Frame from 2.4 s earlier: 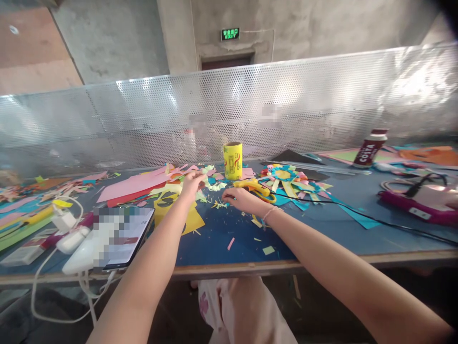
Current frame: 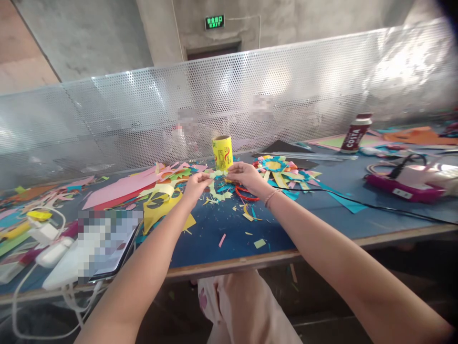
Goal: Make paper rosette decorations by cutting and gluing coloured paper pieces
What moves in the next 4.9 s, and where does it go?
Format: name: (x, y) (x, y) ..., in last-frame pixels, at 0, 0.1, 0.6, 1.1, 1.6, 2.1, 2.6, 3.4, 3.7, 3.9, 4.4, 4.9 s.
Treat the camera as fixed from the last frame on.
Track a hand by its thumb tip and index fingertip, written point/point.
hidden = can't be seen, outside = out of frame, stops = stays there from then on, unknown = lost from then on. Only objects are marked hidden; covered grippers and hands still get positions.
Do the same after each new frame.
pale green paper rosette ring: (219, 186) (219, 186) (220, 186) (221, 186) (221, 186) (221, 186) (221, 187) (221, 186) (221, 186) (222, 186) (219, 182) (210, 191)
left hand: (214, 179)/(211, 178) (214, 179)/(211, 178) (216, 179)/(213, 178) (216, 179)/(213, 179) (217, 179)/(213, 178) (217, 178)/(213, 178) (217, 179)/(213, 178) (216, 179)/(213, 178) (217, 179)/(214, 178) (217, 179)/(214, 178) (212, 175)/(208, 175) (204, 186)/(199, 181)
right hand: (227, 176)/(230, 170) (226, 176)/(230, 170) (225, 177)/(229, 171) (226, 176)/(227, 170) (226, 176)/(225, 168) (227, 176)/(225, 168) (229, 177)/(226, 168) (230, 171)/(229, 167) (227, 176)/(227, 168) (228, 175)/(227, 168) (236, 170)/(235, 169) (242, 156)/(235, 159)

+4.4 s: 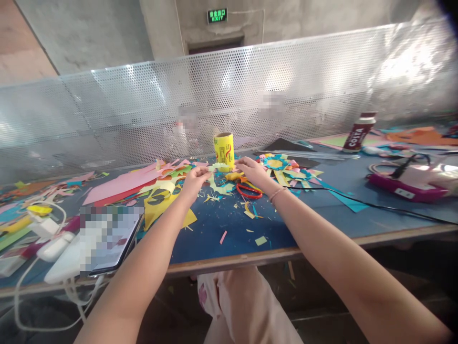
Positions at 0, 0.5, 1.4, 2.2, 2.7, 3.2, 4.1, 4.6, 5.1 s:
pale green paper rosette ring: (220, 180) (211, 188) (213, 191) stops
left hand: (213, 172)/(209, 172) (205, 183)/(200, 178) (221, 176)/(219, 180) (198, 173)/(197, 174) unknown
right hand: (238, 167)/(237, 166) (244, 153)/(237, 156) (236, 158)/(225, 162) (237, 159)/(229, 165) (233, 167)/(228, 171) (235, 170)/(232, 174) (250, 182)/(257, 178) (257, 180)/(252, 187) (253, 176)/(251, 173)

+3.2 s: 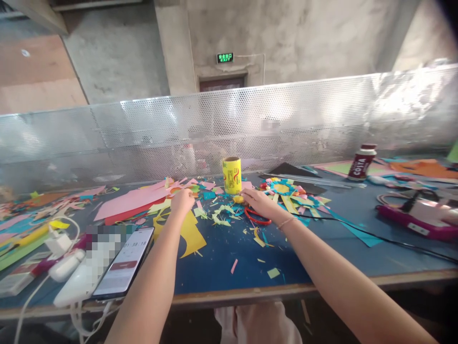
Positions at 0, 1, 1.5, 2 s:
right hand: (244, 195)/(240, 198) (258, 207)/(264, 202) (265, 205)/(259, 212) (261, 201)/(258, 197)

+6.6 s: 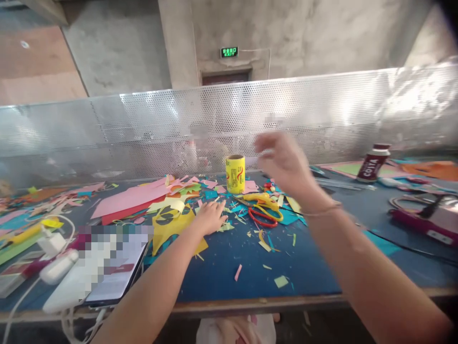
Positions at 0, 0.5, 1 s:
pale green paper rosette ring: (223, 220) (226, 216) (230, 212)
left hand: (227, 217)/(225, 201) (221, 207)/(220, 201) (225, 203)/(222, 200)
right hand: (254, 165)/(248, 152) (232, 210)/(230, 201) (229, 206)/(231, 208)

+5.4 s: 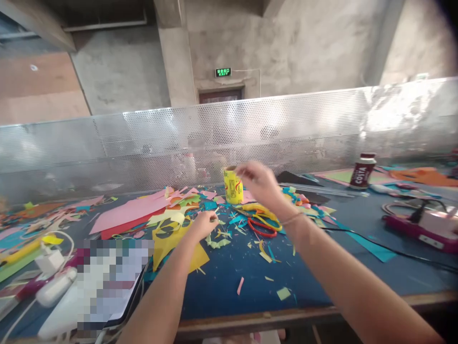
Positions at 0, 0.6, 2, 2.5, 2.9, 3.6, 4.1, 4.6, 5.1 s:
pale green paper rosette ring: (218, 235) (225, 227) (218, 224) (217, 225) (219, 225) (219, 225) (211, 218) (197, 216) (193, 215)
yellow hot glue gun: (255, 209) (255, 209) hidden (241, 195) (239, 197) (238, 197) (248, 199) (263, 214) (263, 214)
left hand: (218, 222)/(219, 224) (224, 214)/(219, 214) (216, 212)/(214, 211) (214, 213)/(213, 212) (216, 213)/(215, 213) (217, 214)/(215, 213) (209, 208)/(206, 206) (191, 199)/(189, 202) (187, 197)/(186, 201)

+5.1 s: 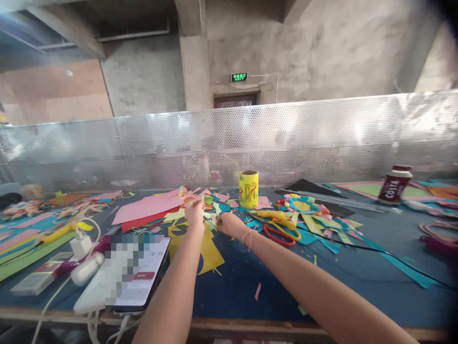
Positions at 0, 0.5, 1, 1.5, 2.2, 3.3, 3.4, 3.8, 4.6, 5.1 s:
pale green paper rosette ring: (209, 216) (222, 218) (233, 229) (235, 230) (236, 230) stops
thin paper sliver: (217, 224) (247, 212) (246, 212) (245, 212) (243, 212) (241, 214) stops
left hand: (204, 198)/(203, 202) (219, 205)/(215, 204) (232, 215)/(228, 213) (235, 216)/(231, 216) (235, 218)/(233, 217) (236, 218)/(234, 217) (236, 217)/(233, 217) (237, 217)/(233, 217) (238, 216)/(237, 216) (239, 216)/(238, 217)
right hand: (219, 229)/(218, 229) (248, 216)/(246, 213) (249, 216)/(247, 214) (247, 214)/(247, 211) (246, 213)/(250, 212) (244, 215)/(243, 212) (244, 217)/(242, 211) (245, 216)/(245, 213) (239, 219)/(245, 215) (239, 218)/(246, 214)

